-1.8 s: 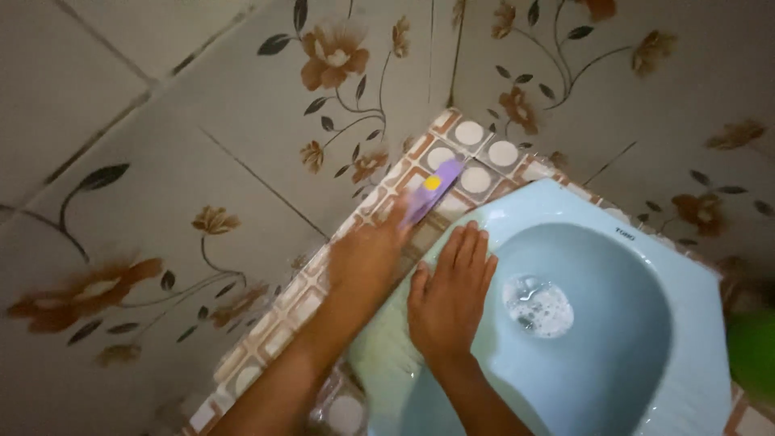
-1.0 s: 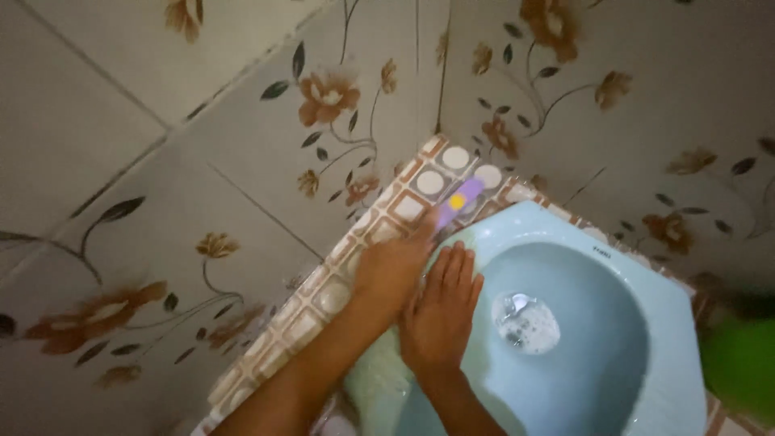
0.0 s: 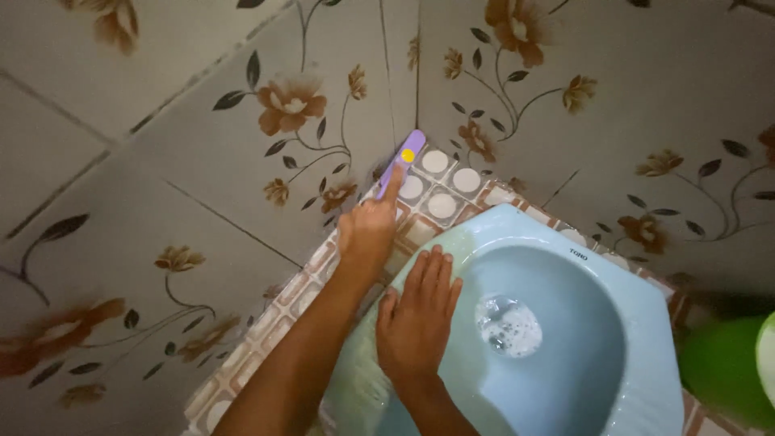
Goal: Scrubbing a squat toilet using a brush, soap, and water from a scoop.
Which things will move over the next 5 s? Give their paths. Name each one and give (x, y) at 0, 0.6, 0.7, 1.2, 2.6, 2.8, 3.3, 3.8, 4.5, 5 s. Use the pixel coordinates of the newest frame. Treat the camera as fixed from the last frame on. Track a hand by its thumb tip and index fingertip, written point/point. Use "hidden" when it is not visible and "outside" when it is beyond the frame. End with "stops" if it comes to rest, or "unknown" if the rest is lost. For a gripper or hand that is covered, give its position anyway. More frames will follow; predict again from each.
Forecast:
purple scrub brush with yellow button: (403, 162) (319, 269) (279, 321) outside (645, 256) (626, 263) (515, 197) (451, 164) (478, 179) (455, 165)
left hand: (391, 216)/(398, 169) (303, 320)/(306, 278) (258, 385)/(269, 340) outside (503, 351)/(495, 310) (456, 360)/(461, 318) (460, 353)/(465, 307) (458, 354)/(464, 311) (456, 355)/(470, 297) (453, 354)/(468, 299)
right hand: (397, 293)/(426, 253) (399, 302)/(429, 263) (397, 302)/(428, 265) (432, 394)/(432, 341) (660, 305)/(653, 259) (661, 292)/(629, 254) (531, 227)/(525, 199) (458, 165)/(486, 189) (495, 209)/(490, 187) (471, 189)/(490, 193)

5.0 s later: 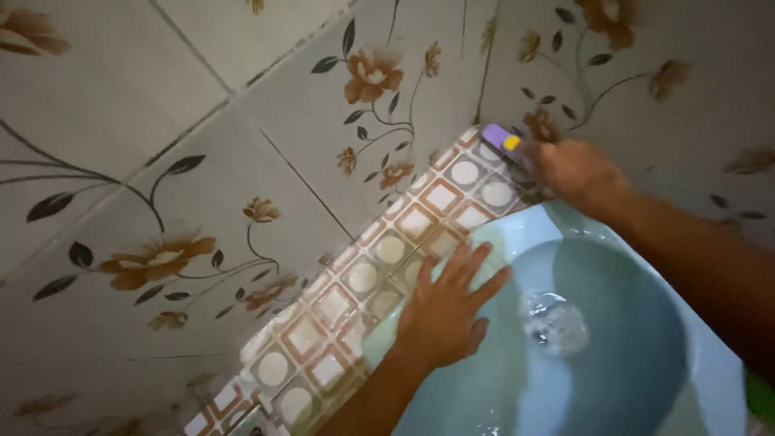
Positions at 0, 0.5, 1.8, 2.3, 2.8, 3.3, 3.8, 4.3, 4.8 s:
purple scrub brush with yellow button: (512, 144) (628, 222) (490, 141) (657, 243) (721, 277) stops
green plastic water scoop: (762, 405) (762, 405) (762, 405) (762, 405) (762, 405) outside outside outside outside
left hand: (488, 325)/(510, 274) (480, 324)/(507, 277) (486, 308)/(514, 266) (500, 327)/(517, 276) (611, 379)/(631, 361) outside outside outside outside
right hand: (525, 170)/(543, 178) (673, 266)/(656, 234) (516, 167)/(511, 152) (727, 286)/(702, 255) outside outside outside outside outside

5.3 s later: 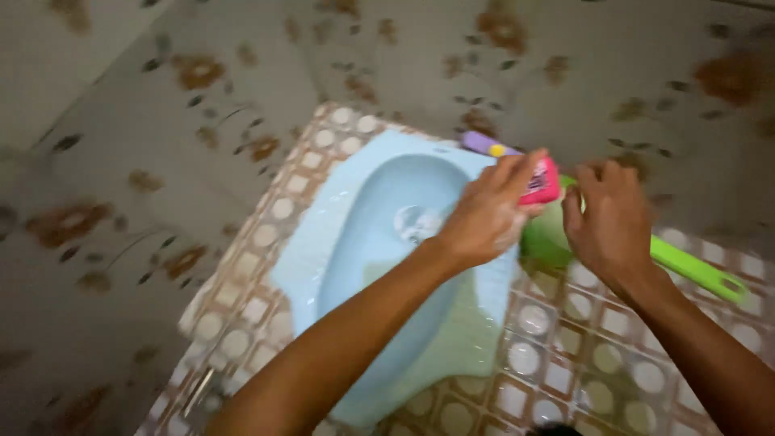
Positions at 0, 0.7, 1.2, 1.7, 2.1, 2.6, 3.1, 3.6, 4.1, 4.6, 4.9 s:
pink soap packet: (536, 182) (242, 305) (257, 230) (273, 236) (237, 311) (281, 223) (286, 202) (265, 245) (313, 127) (300, 176) (259, 256)
left hand: (537, 209)/(541, 155) (233, 315)/(237, 285) (281, 231)/(278, 217) (286, 242)/(285, 219) (243, 302)/(240, 289) (291, 215)/(288, 211) (300, 191)/(296, 187) (280, 232)/(272, 235) (348, 120)/(345, 117) (323, 170)/(316, 171) (279, 237)/(276, 245)
right hand: (572, 197)/(570, 177) (289, 269)/(277, 248) (289, 202)/(291, 190) (307, 196)/(308, 174) (307, 193)/(313, 187) (318, 191)/(313, 177) (318, 189)/(316, 159) (336, 171)/(338, 166) (341, 169)/(338, 166) stops

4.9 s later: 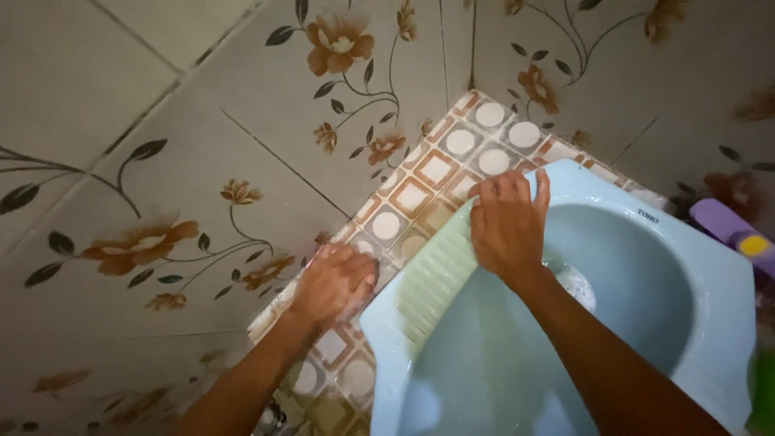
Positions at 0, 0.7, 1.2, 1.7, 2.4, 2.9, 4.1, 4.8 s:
pink soap packet: (345, 266) (470, 123) (319, 280) (334, 241) (400, 174) (300, 334) outside hidden
left hand: (378, 272)/(371, 275) (528, 135)/(520, 137) (360, 280)/(355, 283) (391, 245)/(386, 246) (455, 182)/(450, 177) (329, 310)/(321, 328) outside outside
right hand: (481, 199)/(474, 198) (495, 205)/(489, 190) (435, 253)/(440, 228) (397, 286)/(405, 266) (396, 295)/(409, 260) (396, 286)/(406, 263) outside outside

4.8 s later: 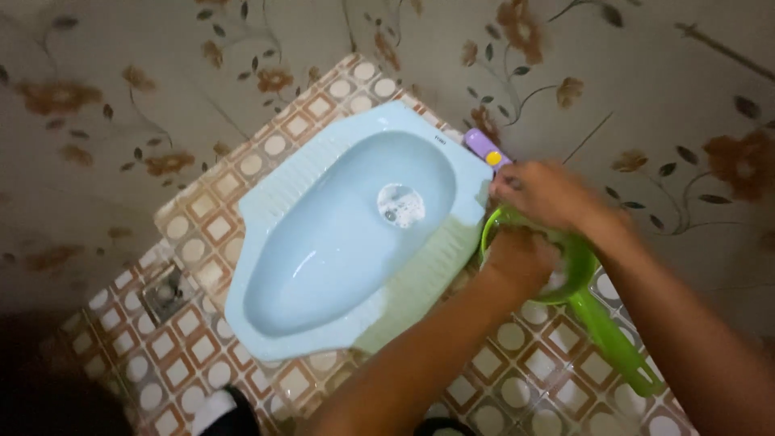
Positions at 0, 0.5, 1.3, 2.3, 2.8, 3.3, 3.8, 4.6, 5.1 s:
green plastic water scoop: (557, 266) (557, 266) (557, 266) (557, 266) (557, 266) (557, 266) (557, 266) (525, 284) (505, 289)
olive long-handled toilet brush: hidden hidden outside (121, 208) outside outside (212, 423) outside outside
left hand: (544, 273)/(533, 262) (377, 285)/(394, 270) outside (175, 212)/(159, 187) outside outside (287, 350)/(288, 342) (253, 374)/(249, 369) (250, 379)/(250, 372)
right hand: (495, 190)/(496, 193) (319, 239)/(327, 237) outside (397, 390)/(378, 372) outside (281, 283)/(286, 271) (545, 331)/(578, 281) (536, 315)/(570, 308) (500, 297)/(541, 309)

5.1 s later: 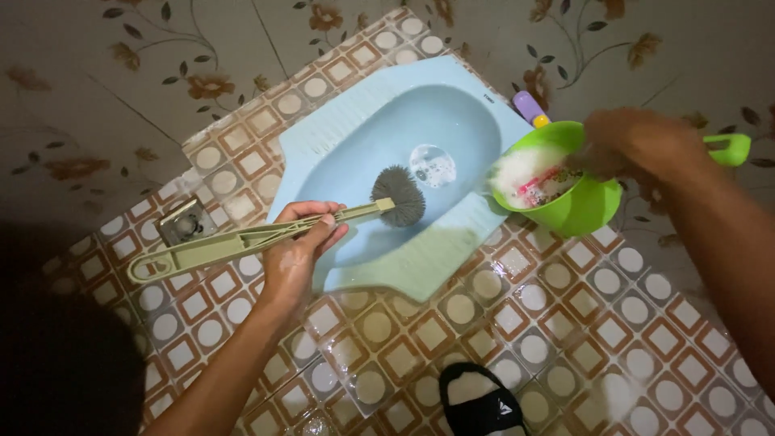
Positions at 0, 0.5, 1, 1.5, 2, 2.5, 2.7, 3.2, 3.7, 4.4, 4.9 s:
green plastic water scoop: (559, 179) (575, 178) (585, 184) (592, 182) stops
olive long-handled toilet brush: (288, 229) (279, 233) (300, 221) (374, 183) (391, 179) (402, 172) (398, 130) (401, 191) (418, 174) (402, 182) (444, 147)
left hand: (329, 217)/(329, 213) (316, 224)/(315, 220) (351, 222)/(360, 211) (379, 183)/(380, 185) (359, 229)/(377, 191) (385, 186)/(396, 179) (376, 127)/(381, 133) (385, 215)/(392, 195) (400, 195)/(410, 178) (387, 203)/(392, 185) (422, 175)/(432, 158)
right hand: (572, 163)/(607, 176) (614, 176)/(631, 176) (611, 193)/(636, 170) (405, 187)/(394, 174) (406, 203)/(390, 185) (409, 187)/(410, 187) (409, 167)/(405, 164) (413, 200)/(402, 187) (424, 187)/(421, 175) (415, 201)/(408, 181) (454, 166)/(447, 157)

